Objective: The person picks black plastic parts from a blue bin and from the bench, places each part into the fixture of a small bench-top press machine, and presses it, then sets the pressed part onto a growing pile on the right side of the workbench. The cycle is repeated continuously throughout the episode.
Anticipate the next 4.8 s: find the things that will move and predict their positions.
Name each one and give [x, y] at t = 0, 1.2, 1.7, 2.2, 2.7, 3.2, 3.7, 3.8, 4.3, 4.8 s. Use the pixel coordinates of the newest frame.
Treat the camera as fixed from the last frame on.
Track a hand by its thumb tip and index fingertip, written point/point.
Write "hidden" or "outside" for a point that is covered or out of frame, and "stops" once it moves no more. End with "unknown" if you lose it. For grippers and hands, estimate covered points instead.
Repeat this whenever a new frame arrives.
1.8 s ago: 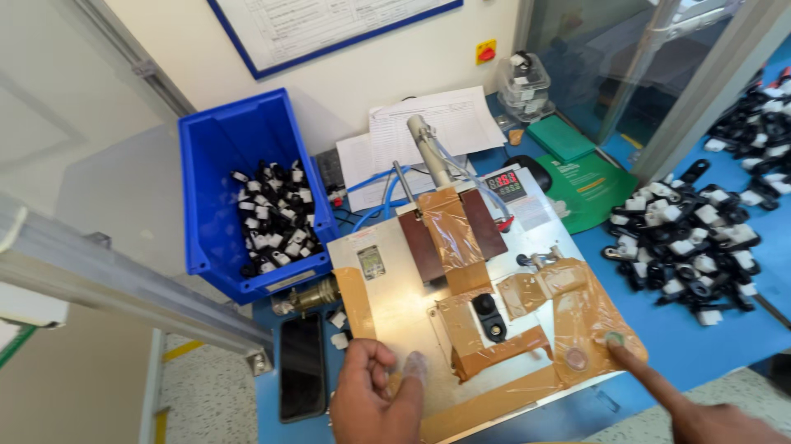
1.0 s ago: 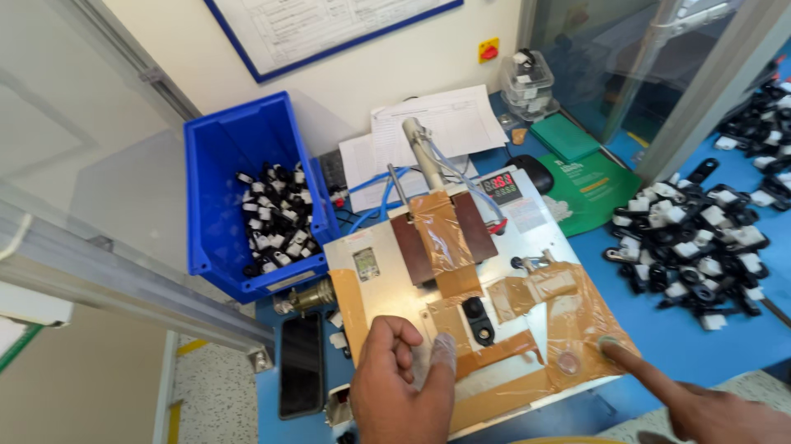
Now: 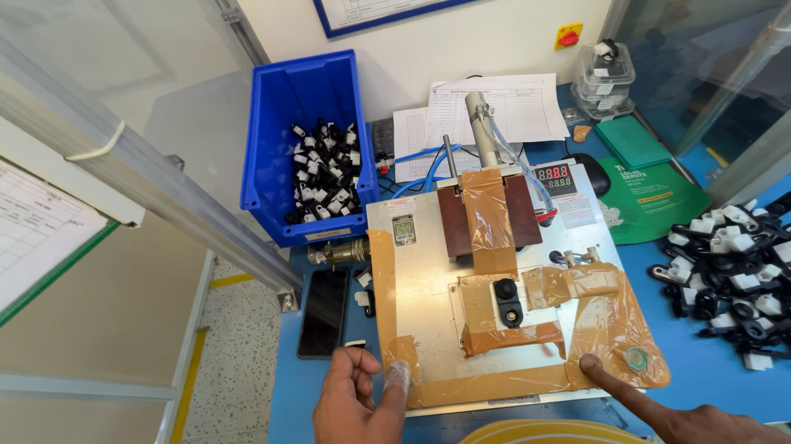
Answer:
black plastic part with white connector: [508, 302] [662, 432] outside outside outside [516, 310] [512, 309] stops
left hand: [403, 374]/[377, 374] [429, 391]/[392, 389] [424, 388]/[391, 388] [422, 384]/[386, 390] [426, 385]/[394, 386] [429, 395]/[397, 386] [426, 388]/[397, 384] [420, 382]/[389, 377] [415, 365]/[385, 353] [426, 359]/[395, 350]
right hand: outside/[598, 363] [664, 424]/[658, 355] outside/[624, 364] outside/[619, 356] outside/[626, 359] [528, 301]/[544, 287] [522, 298]/[528, 284] [523, 299]/[529, 286] [517, 298]/[522, 285] outside/[672, 370]

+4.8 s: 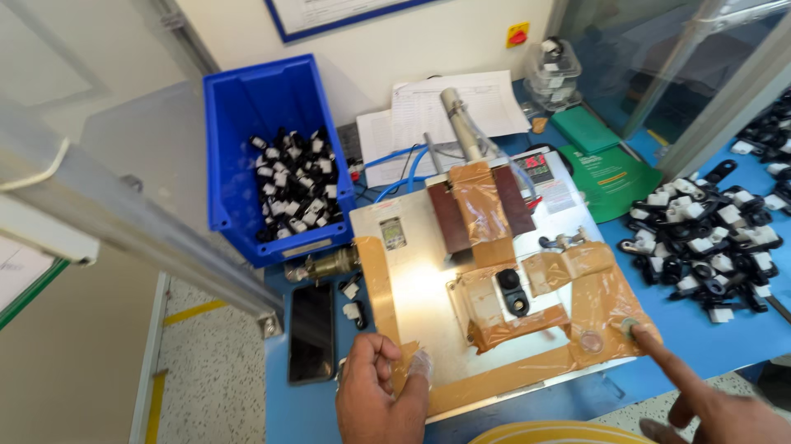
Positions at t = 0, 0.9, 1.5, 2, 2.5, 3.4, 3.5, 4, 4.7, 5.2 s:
black plastic part with white connector: hidden hidden hidden hidden [661, 301] [613, 332] [613, 332] [615, 322] [632, 319] [619, 321]
left hand: [426, 361]/[394, 357] [451, 336]/[418, 333] [470, 317]/[433, 310] [492, 285]/[448, 272] [488, 292]/[454, 272] [485, 292]/[452, 273] [488, 293]/[457, 275] [492, 289]/[461, 272] [494, 288]/[462, 259] [495, 289]/[462, 259]
right hand: [642, 427]/[646, 334] [646, 404]/[616, 342] [648, 389]/[623, 334] [667, 344]/[671, 317] [654, 298]/[661, 284] [641, 317]/[658, 313] [643, 324]/[659, 315] [620, 330]/[623, 316] [642, 317]/[644, 314] [623, 318]/[627, 313]

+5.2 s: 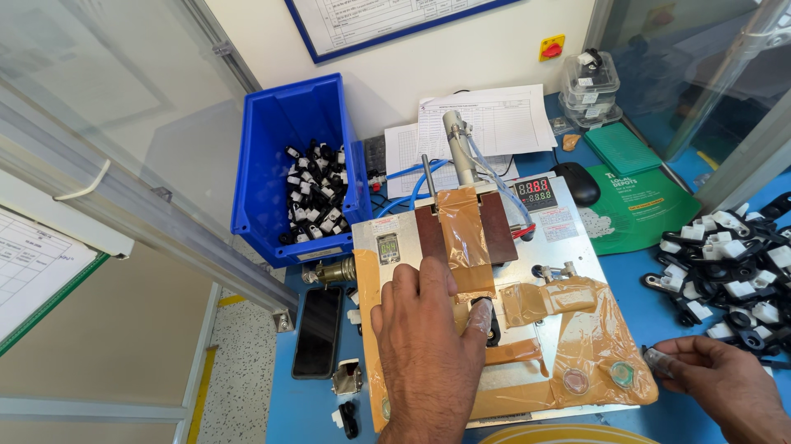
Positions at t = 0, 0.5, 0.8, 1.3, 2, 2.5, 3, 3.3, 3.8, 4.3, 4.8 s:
black plastic part with white connector: [491, 323] [491, 323] [491, 323] [491, 309] [417, 337] [366, 356] hidden hidden hidden hidden hidden
black plastic part with white connector: [654, 360] [703, 391] outside [693, 417] [626, 373] [490, 325] stops
left hand: [483, 314]/[452, 280] [486, 314]/[459, 286] [492, 317]/[476, 290] [500, 324]/[486, 302] [496, 295]/[483, 281] [374, 361]/[359, 335] [268, 166]/[234, 153] [424, 324]/[405, 294] [463, 336]/[451, 308] [477, 346]/[467, 324] [489, 334]/[475, 318]
right hand: [659, 357]/[665, 352] [693, 385]/[693, 349] outside/[638, 379] [688, 410]/[695, 381] [630, 363]/[642, 341] [500, 313]/[512, 308] [639, 433]/[670, 366] outside/[674, 388] outside/[664, 393] outside/[647, 382] outside/[643, 381]

